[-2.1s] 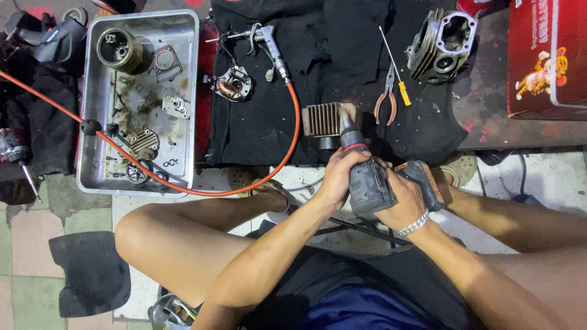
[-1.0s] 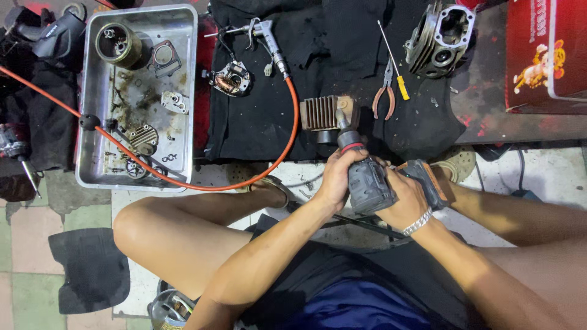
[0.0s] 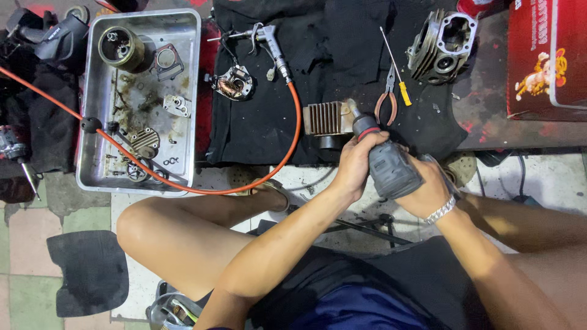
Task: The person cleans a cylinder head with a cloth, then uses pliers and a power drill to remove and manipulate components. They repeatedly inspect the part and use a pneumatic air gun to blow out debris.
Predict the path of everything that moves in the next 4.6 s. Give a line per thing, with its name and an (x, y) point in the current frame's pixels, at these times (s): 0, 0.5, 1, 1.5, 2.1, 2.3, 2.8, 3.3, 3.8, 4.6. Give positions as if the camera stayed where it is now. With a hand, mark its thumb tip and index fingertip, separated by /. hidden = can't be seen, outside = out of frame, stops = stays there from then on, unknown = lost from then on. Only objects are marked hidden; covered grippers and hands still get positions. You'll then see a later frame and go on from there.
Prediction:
grey cordless power drill: (389, 164) (394, 164) (393, 174) (380, 179) (385, 176) (383, 178) (380, 184) (380, 203) (361, 193) (369, 196)
left hand: (381, 135)/(385, 135) (386, 135)/(392, 136) (386, 145)/(390, 145) (372, 151)/(376, 149) (380, 148)/(385, 147) (377, 150)/(383, 149) (373, 156)/(376, 156) (370, 176)/(371, 173) (348, 168)/(350, 166) (354, 172)/(358, 171)
right hand: (386, 183)/(390, 162) (389, 186)/(393, 164) (388, 194)/(394, 173) (378, 196)/(383, 173) (376, 198)/(384, 175) (378, 196)/(385, 172) (376, 201)/(381, 180) (376, 218)/(381, 196) (357, 212)/(364, 183) (368, 215)/(371, 197)

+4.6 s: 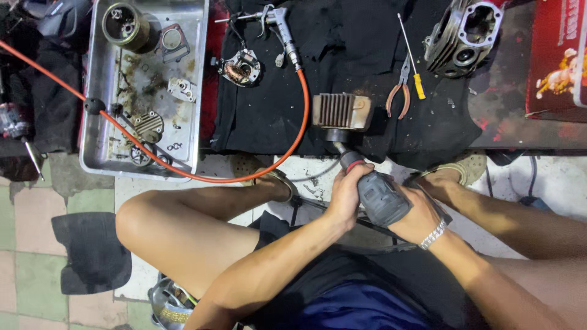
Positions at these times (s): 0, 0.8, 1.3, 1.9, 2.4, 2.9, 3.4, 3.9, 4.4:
grey cordless power drill: (379, 192) (443, 162) (441, 156) (430, 162) (426, 164) (429, 170) (414, 166) (407, 168) (424, 158)
rusty finned engine cylinder block: (341, 113) (358, 110) (344, 111) (343, 113) (345, 111) (342, 117) (340, 125) (349, 124) (347, 104)
left hand: (365, 167)/(368, 165) (354, 130)/(351, 88) (345, 127)/(330, 96) (344, 130)/(327, 96) (346, 128)/(330, 95) (342, 136)/(327, 102) (341, 146)/(326, 109) (349, 146)/(335, 100) (355, 123)/(324, 95)
right hand: (377, 212)/(381, 193) (422, 181)/(429, 168) (417, 175)/(425, 160) (410, 181)/(415, 166) (406, 182)/(413, 168) (409, 189)/(416, 177) (405, 188)/(409, 172) (404, 188)/(408, 176) (405, 182)/(414, 165)

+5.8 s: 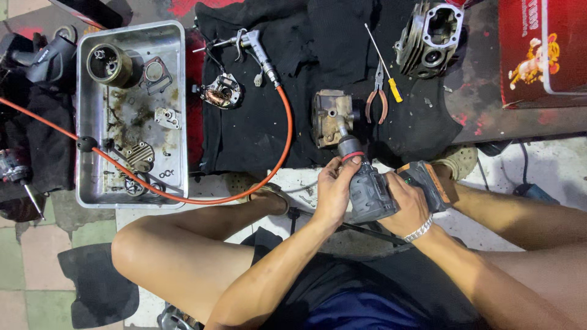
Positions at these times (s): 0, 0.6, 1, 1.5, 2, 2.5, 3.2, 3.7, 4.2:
grey cordless power drill: (367, 187) (363, 188) (363, 188) (365, 188) (365, 178) (352, 174) (344, 156) (342, 160) (336, 161)
left hand: (356, 159)/(359, 159) (351, 159)/(352, 160) (351, 161)/(352, 160) (351, 160)/(354, 160) (353, 149)/(356, 147) (343, 143)/(348, 143) (335, 123)/(347, 129) (335, 126)/(349, 132) (329, 127)/(346, 136)
right hand: (367, 203)/(379, 177) (365, 203)/(376, 180) (363, 204)/(374, 180) (363, 205)/(376, 180) (366, 194)/(376, 173) (359, 196)/(372, 173) (361, 183)/(372, 166) (361, 188)/(372, 169) (354, 189)/(368, 169)

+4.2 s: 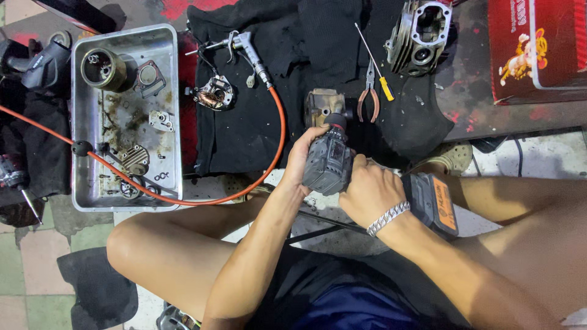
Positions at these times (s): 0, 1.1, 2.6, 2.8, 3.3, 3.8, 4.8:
grey cordless power drill: (330, 160) (343, 157) (357, 188) (363, 190) (359, 190) (363, 200) (360, 199)
left hand: (323, 127)/(340, 136) (328, 126)/(339, 134) (341, 158)/(351, 166) (348, 160)/(358, 168) (343, 160)/(355, 167) (341, 174)/(351, 181) (341, 168)/(351, 175)
right hand: (348, 188)/(362, 168) (357, 176)/(364, 161) (371, 211)/(380, 182) (375, 216)/(387, 181) (374, 213)/(384, 180) (376, 219)/(384, 199) (366, 219)/(376, 194)

